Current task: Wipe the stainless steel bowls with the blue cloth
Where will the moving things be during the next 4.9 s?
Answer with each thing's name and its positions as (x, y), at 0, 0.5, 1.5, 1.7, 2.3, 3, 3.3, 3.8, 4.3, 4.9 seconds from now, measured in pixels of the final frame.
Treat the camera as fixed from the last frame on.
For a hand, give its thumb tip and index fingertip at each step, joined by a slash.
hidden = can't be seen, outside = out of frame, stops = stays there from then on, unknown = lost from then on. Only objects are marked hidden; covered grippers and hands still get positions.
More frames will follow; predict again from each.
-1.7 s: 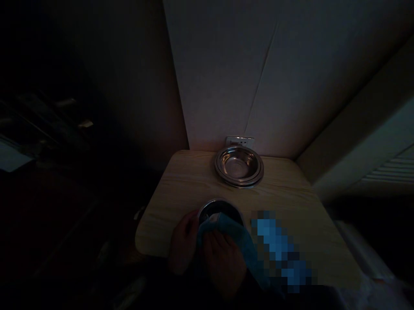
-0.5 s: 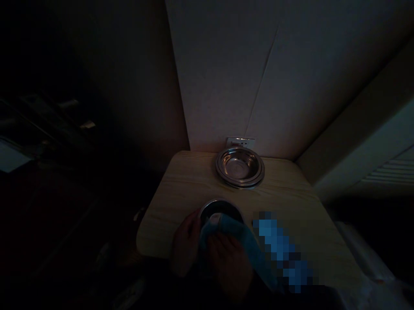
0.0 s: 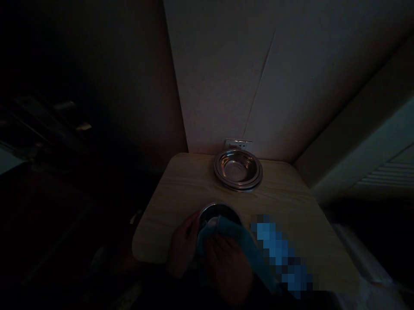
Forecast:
blue cloth: (235, 239) (229, 230) (231, 233) (230, 234) (229, 235) (230, 237) (230, 236) (228, 234) (231, 236) (233, 237)
left hand: (198, 217)/(202, 211) (197, 217)/(201, 210) (195, 216)/(199, 214) (192, 222)/(194, 217) (194, 212)/(196, 211) (191, 225)/(193, 217) (191, 223)/(193, 216) (193, 219)/(196, 213) stops
right hand: (201, 253)/(202, 243) (195, 249)/(201, 231) (200, 246)/(199, 237) (202, 246)/(199, 238) (198, 252)/(197, 245) (204, 249)/(200, 245) (205, 250)/(200, 244) (202, 249)/(198, 240) (203, 252)/(198, 243) (210, 254)/(202, 246)

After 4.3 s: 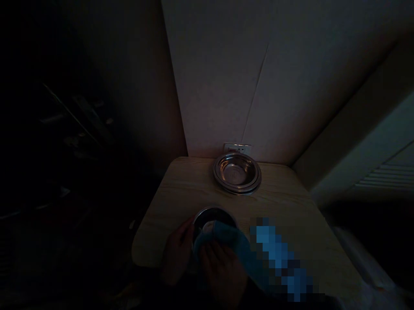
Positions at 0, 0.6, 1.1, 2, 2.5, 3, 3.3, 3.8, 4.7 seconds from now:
left hand: (193, 224)/(197, 217) (192, 222)/(196, 216) (191, 230)/(193, 222) (188, 230)/(191, 223) (192, 224)/(195, 218) (193, 224)/(197, 218) (194, 221)/(198, 216) (195, 217)/(199, 212) (192, 228)/(193, 221)

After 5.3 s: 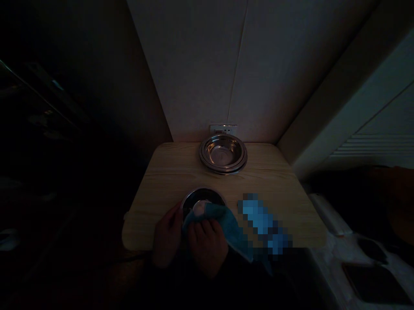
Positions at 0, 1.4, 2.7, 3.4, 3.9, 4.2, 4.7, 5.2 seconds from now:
blue cloth: (219, 219) (225, 220) (225, 218) (222, 213) (221, 220) (227, 217) (225, 213) (208, 206)
small stainless steel bowl: (203, 212) (203, 214) (204, 215) (203, 214) (205, 211) (202, 217) (200, 219) (199, 223)
right hand: (191, 231)/(191, 230) (199, 238)/(196, 232) (191, 247)/(196, 235) (192, 244)/(193, 229) (187, 239)/(188, 231) (204, 247)/(204, 234) (220, 220)/(217, 202) (210, 201)/(200, 193)

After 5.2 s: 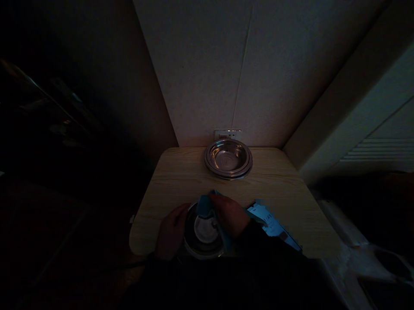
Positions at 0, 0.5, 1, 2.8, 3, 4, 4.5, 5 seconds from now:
blue cloth: (213, 212) (211, 214) (219, 231) (206, 209) (210, 204) (220, 209) (231, 208) (226, 203)
small stainless steel bowl: (205, 229) (203, 232) (201, 233) hidden hidden (206, 212) (210, 220) (209, 221)
left hand: (188, 208)/(192, 204) (185, 207)/(188, 205) (178, 223)/(178, 214) unknown
right hand: (215, 206)/(205, 198) (210, 203)/(203, 198) (221, 210)/(216, 204) (204, 236)/(196, 220) (212, 221)/(207, 204) (218, 231)/(218, 212) (229, 217)/(226, 203) (230, 217)/(225, 199)

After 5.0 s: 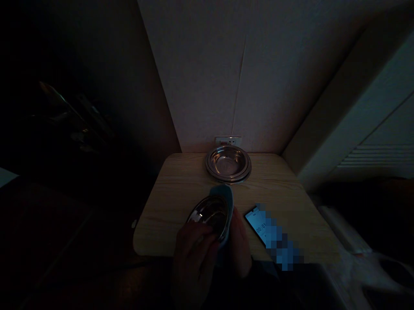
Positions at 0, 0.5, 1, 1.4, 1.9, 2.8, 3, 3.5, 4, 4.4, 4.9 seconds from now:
blue cloth: (224, 205) (225, 209) (219, 209) (213, 210) (210, 208) (212, 210) (221, 219) (222, 224) (224, 218) (221, 214) (218, 220)
small stainless steel bowl: (208, 220) (212, 219) (200, 219) hidden hidden (201, 226) (210, 222) (212, 224) (214, 219) (210, 221) (206, 230)
left hand: (208, 241)/(215, 236) (211, 238)/(218, 233) (183, 222)/(187, 222) (195, 224)/(198, 223) (193, 226)/(198, 225) (191, 225)/(196, 225) (194, 229)/(198, 227) (202, 237)/(209, 236) (211, 229)/(216, 224) (209, 234)/(214, 226) (202, 234)/(208, 231)

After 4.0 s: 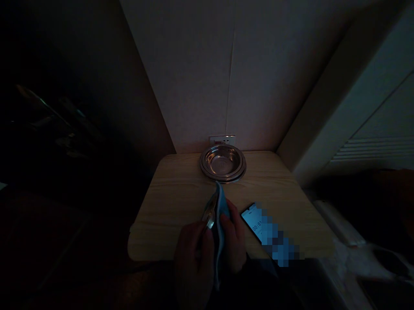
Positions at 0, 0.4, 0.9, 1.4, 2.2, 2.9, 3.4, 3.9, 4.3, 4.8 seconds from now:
blue cloth: (219, 219) (216, 215) (213, 222) (213, 226) (202, 244) (211, 243) (198, 245) (197, 241) (221, 238) (208, 246)
small stainless steel bowl: (209, 220) (205, 223) (201, 232) (204, 250) (210, 269) (206, 268) (202, 269) (204, 264) (205, 261) (214, 272)
left hand: (206, 231)/(210, 226) (204, 236)/(209, 228) (197, 236)/(203, 233) (188, 243)/(196, 241) (197, 253)/(208, 244) (185, 246)/(196, 256) (186, 243)/(194, 247) unknown
right hand: (224, 215)/(223, 200) (215, 232)/(215, 213) (212, 233)/(208, 221) (212, 231)/(202, 223) (212, 254)/(194, 240) (223, 249)/(208, 236) (213, 247)/(198, 236) (211, 243)/(196, 233) (225, 238)/(212, 230) (221, 249)/(206, 241)

